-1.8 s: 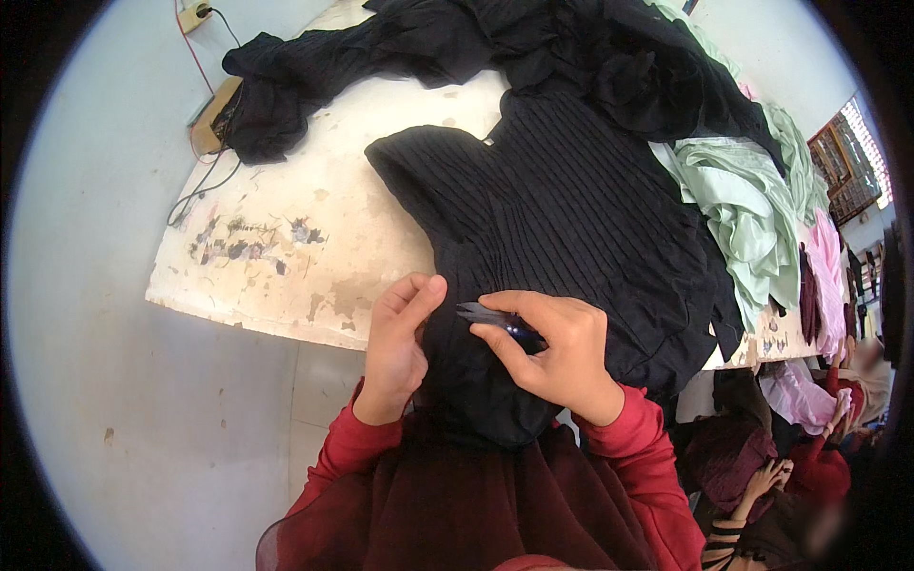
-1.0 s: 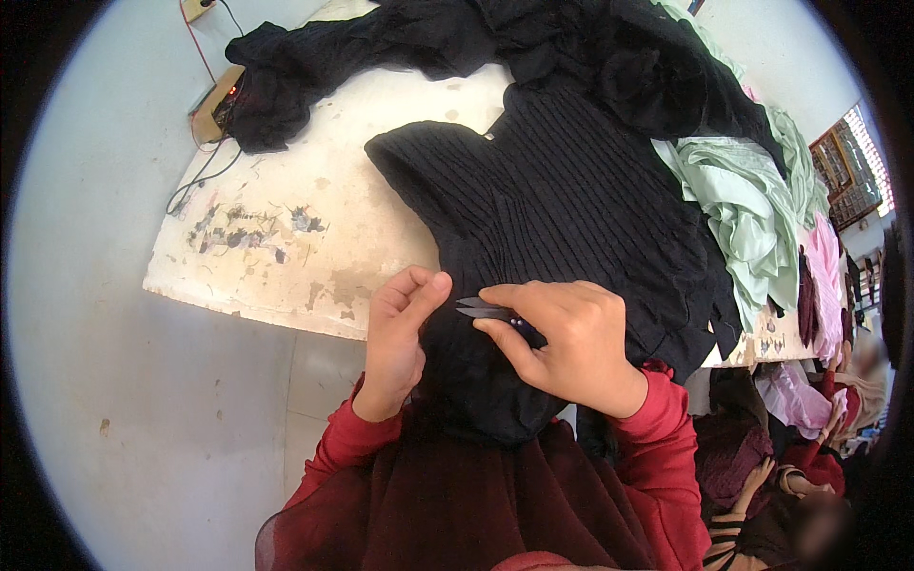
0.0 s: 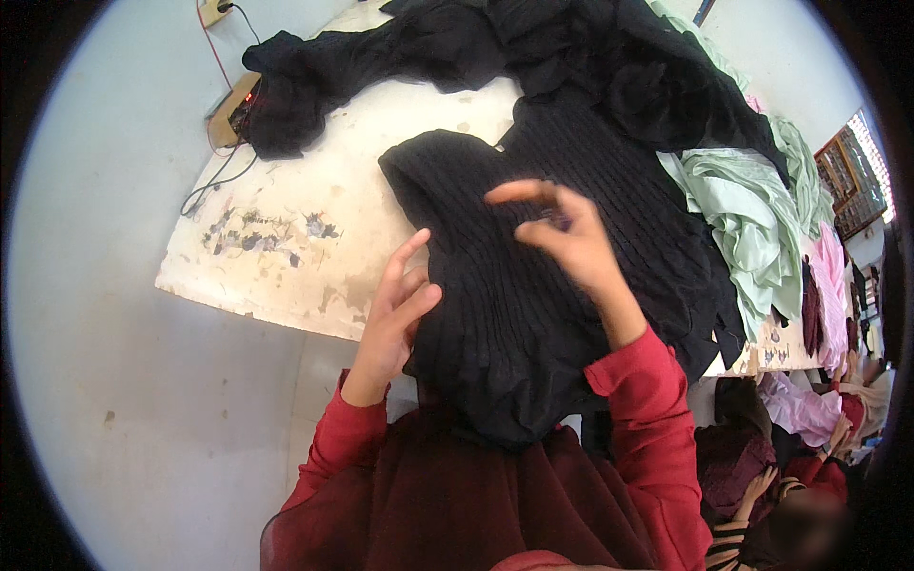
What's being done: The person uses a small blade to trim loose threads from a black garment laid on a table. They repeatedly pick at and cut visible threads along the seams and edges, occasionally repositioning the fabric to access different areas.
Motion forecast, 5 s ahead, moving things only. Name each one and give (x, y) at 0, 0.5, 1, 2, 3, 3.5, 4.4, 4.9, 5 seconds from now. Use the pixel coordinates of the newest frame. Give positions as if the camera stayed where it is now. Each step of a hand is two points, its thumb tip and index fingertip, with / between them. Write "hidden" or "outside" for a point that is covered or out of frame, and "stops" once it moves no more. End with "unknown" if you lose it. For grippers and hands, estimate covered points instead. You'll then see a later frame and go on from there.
black pleated sleeveless garment: (543, 278) (571, 262) (589, 254) (587, 261) (594, 258) (582, 268) (562, 249) (555, 276) (565, 282)
blue-handled thread snips: (554, 217) (542, 244) (589, 299) (555, 310) (577, 303) (623, 290) (556, 294) (510, 300) (525, 267)
left hand: (438, 287)/(429, 237) (470, 259)/(455, 237) (489, 292)/(484, 306) (492, 298)/(490, 309) (514, 323)/(510, 324) (515, 325)/(511, 327) (428, 274)/(434, 254) (489, 286)/(492, 272) (469, 270)/(467, 255)
right hand: (521, 231)/(499, 199) (510, 249)/(511, 217) (540, 303)/(548, 260) (527, 307)/(543, 288) (549, 309)/(562, 288) (580, 302)/(592, 248) (514, 297)/(516, 261) (455, 308)/(446, 291) (475, 269)/(463, 244)

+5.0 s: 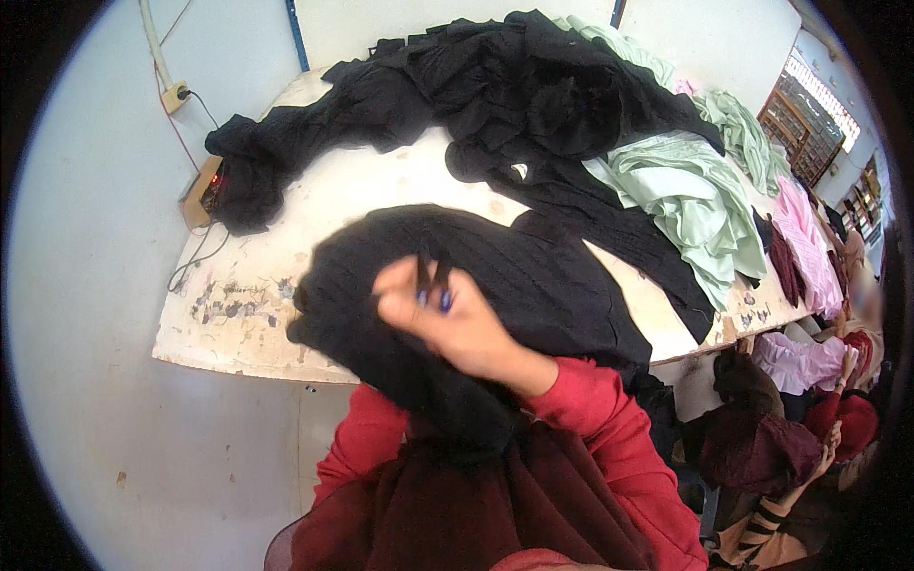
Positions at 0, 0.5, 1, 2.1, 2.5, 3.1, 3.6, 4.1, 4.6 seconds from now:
black pleated sleeveless garment: (500, 300) (415, 228) (450, 266) (422, 293) stops
blue-handled thread snips: (433, 288) (515, 298) (554, 302) (525, 330) (526, 327) (506, 326) (513, 323) (532, 316) (513, 320)
left hand: (423, 310)/(422, 297) (284, 131)/(274, 129) (402, 356)/(396, 307) (479, 344)/(464, 306) (474, 329)/(468, 326) (455, 314)/(456, 307) (459, 326)/(458, 322) (454, 327)/(461, 311) (461, 330)/(458, 325)
right hand: (389, 297)/(382, 281) (600, 88)/(603, 82) (536, 311)/(545, 277) (521, 333)/(512, 306) (519, 331)/(512, 302) (489, 337)/(495, 314) (492, 328)/(487, 310) (512, 328)/(506, 331) (500, 329)/(497, 311)

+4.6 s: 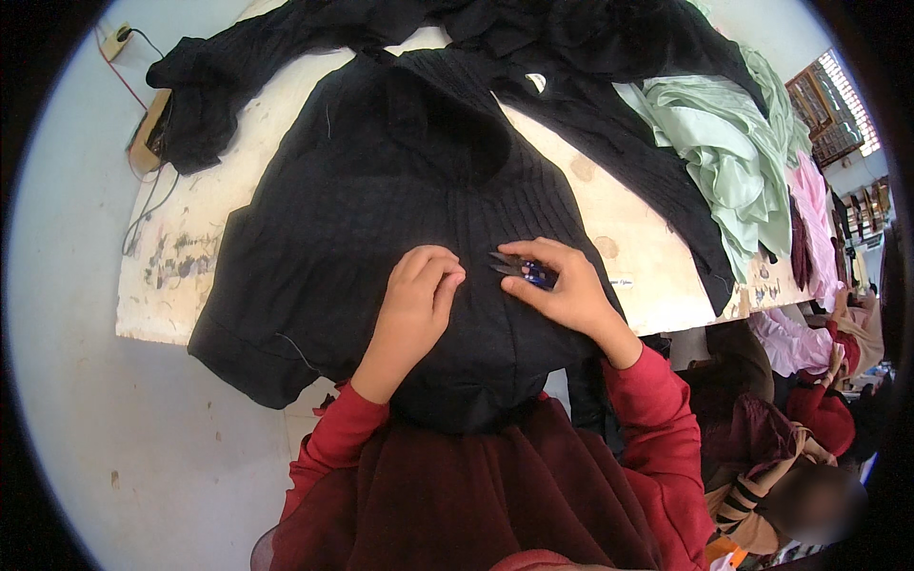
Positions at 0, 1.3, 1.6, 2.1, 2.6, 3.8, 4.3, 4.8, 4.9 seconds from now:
blue-handled thread snips: (524, 268) (477, 297) (608, 211) (530, 211) (526, 248) (506, 252) (503, 256) (478, 271) (475, 271)
left hand: (458, 278)/(455, 271) (414, 296)/(394, 256) (432, 298)/(417, 257) (463, 313)/(430, 257) (449, 278)/(443, 273) (430, 263)/(425, 263) (432, 268)/(431, 258) (428, 259)/(427, 258) (429, 259)/(428, 259)
right hand: (507, 279)/(504, 255) (495, 290)/(483, 274) (567, 227)/(565, 230) (511, 216)/(503, 186) (497, 256)/(495, 236) (480, 266)/(486, 244) (478, 269)/(488, 247) (462, 285)/(468, 265) (460, 284)/(466, 265)

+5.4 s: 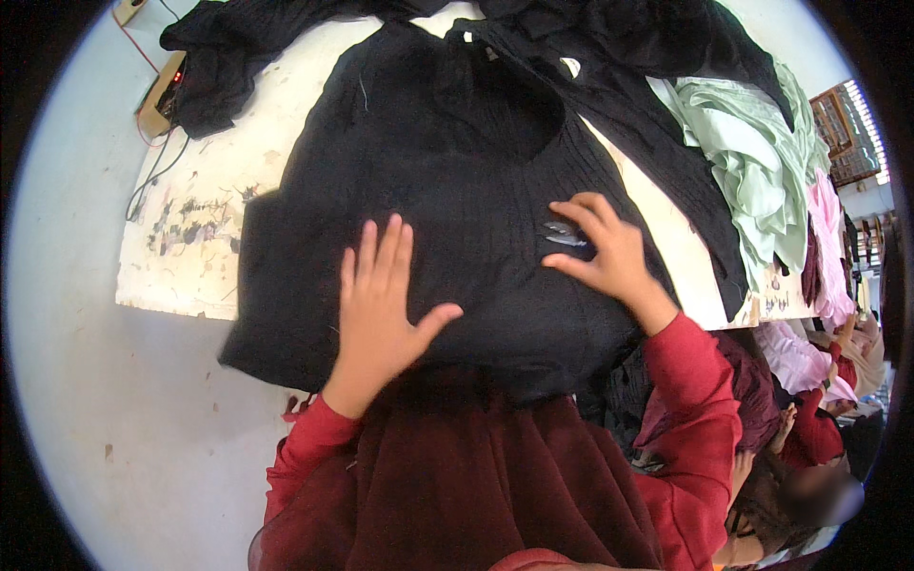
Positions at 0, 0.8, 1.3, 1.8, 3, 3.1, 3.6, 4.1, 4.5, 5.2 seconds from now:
black pleated sleeveless garment: (436, 214) (454, 224) (455, 224) (452, 222) (458, 217) (458, 217) (455, 219) stops
blue-handled thread snips: (568, 236) (560, 316) (565, 310) (526, 273) (555, 265) (554, 266) (538, 269) (507, 276) (544, 257) (493, 273)
left hand: (451, 303)/(402, 224) (487, 294)/(466, 252) (488, 270)/(481, 269) (483, 265)/(478, 264) (384, 233)/(361, 182) (463, 273)/(458, 232) (463, 268)/(458, 266) (463, 268)/(459, 267) (451, 275)/(447, 251) (444, 263)/(440, 260)
right hand: (543, 263)/(555, 205) (535, 330)/(536, 283) (541, 325)/(540, 282) (511, 288)/(518, 265) (532, 277)/(541, 258) (531, 278)/(540, 258) (515, 283)/(520, 257) (490, 285)/(498, 267) (519, 266)/(527, 244) (478, 283)/(486, 265)

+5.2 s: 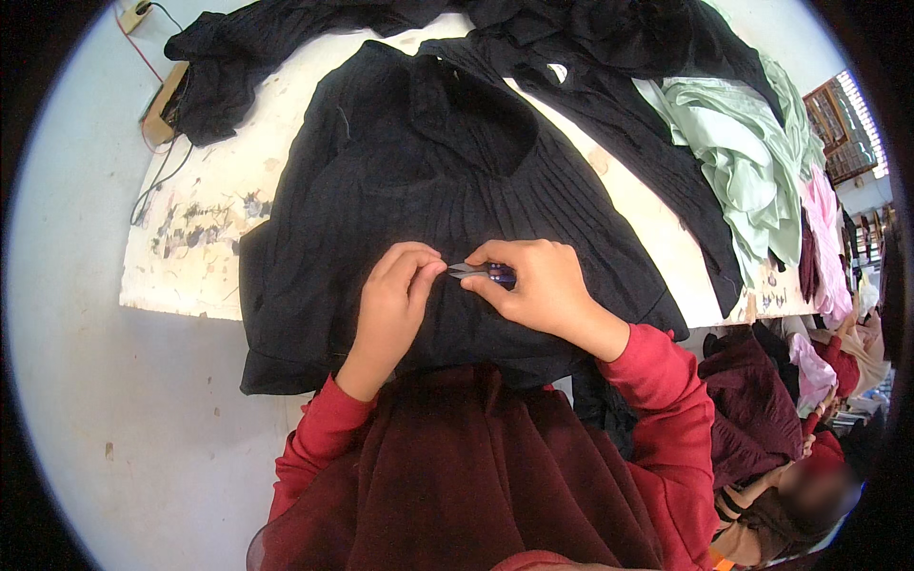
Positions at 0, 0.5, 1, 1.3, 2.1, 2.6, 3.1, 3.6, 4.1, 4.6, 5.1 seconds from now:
black pleated sleeveless garment: (443, 221) (440, 220) (436, 219) (437, 220) (465, 218) (465, 219) (466, 219) (469, 217) (472, 208) (432, 157) (449, 204)
blue-handled thread snips: (484, 273) (476, 268) (477, 264) (523, 248) (524, 259) (533, 256) (491, 266) (559, 215) (580, 21) hidden (580, 266)
left hand: (436, 263)/(433, 261) (427, 259)/(426, 258) (425, 258)/(423, 256) (446, 282)/(444, 276) (463, 289)/(467, 253) (450, 262)/(447, 256) (444, 255)/(439, 253) (281, 210)/(256, 177) (352, 159)/(328, 135) unknown
right hand: (469, 282)/(477, 265) (460, 278)/(470, 263) (463, 270)/(471, 254) (497, 255)/(508, 235) (499, 273)/(502, 241) (507, 274)/(508, 246) (475, 277)/(482, 260) (515, 217)/(526, 194) (522, 32)/(519, 28) (788, 20)/(771, 24) (552, 277)/(563, 232)

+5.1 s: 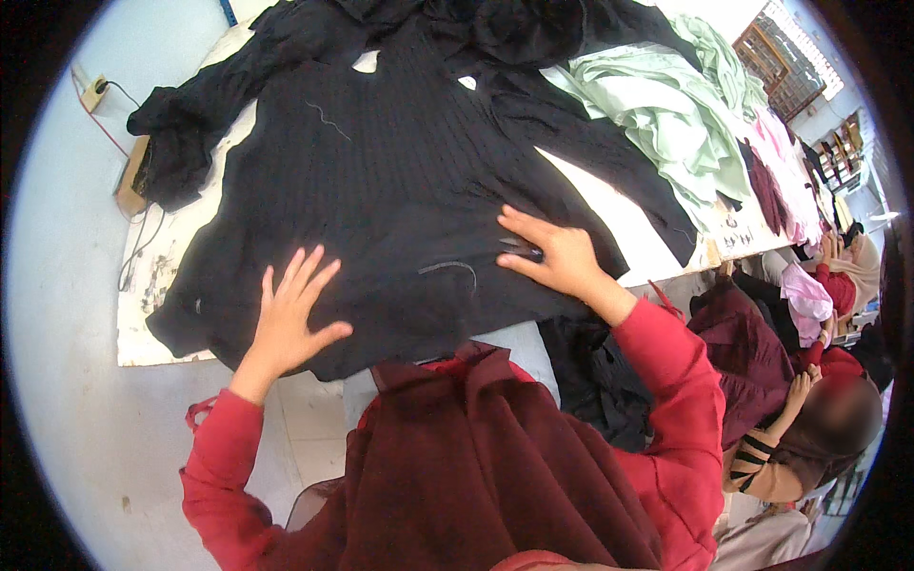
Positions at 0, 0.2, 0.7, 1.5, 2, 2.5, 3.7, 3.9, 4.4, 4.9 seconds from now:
black pleated sleeveless garment: (393, 221) (386, 242) (382, 243) (372, 246) stops
blue-handled thread snips: (524, 251) (557, 279) (528, 312) (580, 314) (512, 316) (490, 270) (472, 283) (474, 282) (492, 267) (458, 283)
left hand: (351, 335)/(333, 264) (345, 380)/(329, 328) (425, 327)/(395, 270) (442, 276)/(437, 275) (428, 290)/(426, 284) (431, 290)/(429, 283) (433, 280)/(434, 279) (429, 278)/(429, 278) (428, 297)/(424, 284) (419, 283)/(416, 281)
right hand: (499, 266)/(501, 224) (530, 285)/(537, 268) (501, 310)/(507, 272) (545, 327)/(541, 292) (509, 325)/(484, 304) (474, 295)/(466, 261) (453, 294)/(460, 280) (456, 292)/(461, 279) (464, 279)/(468, 263) (444, 295)/(451, 279)

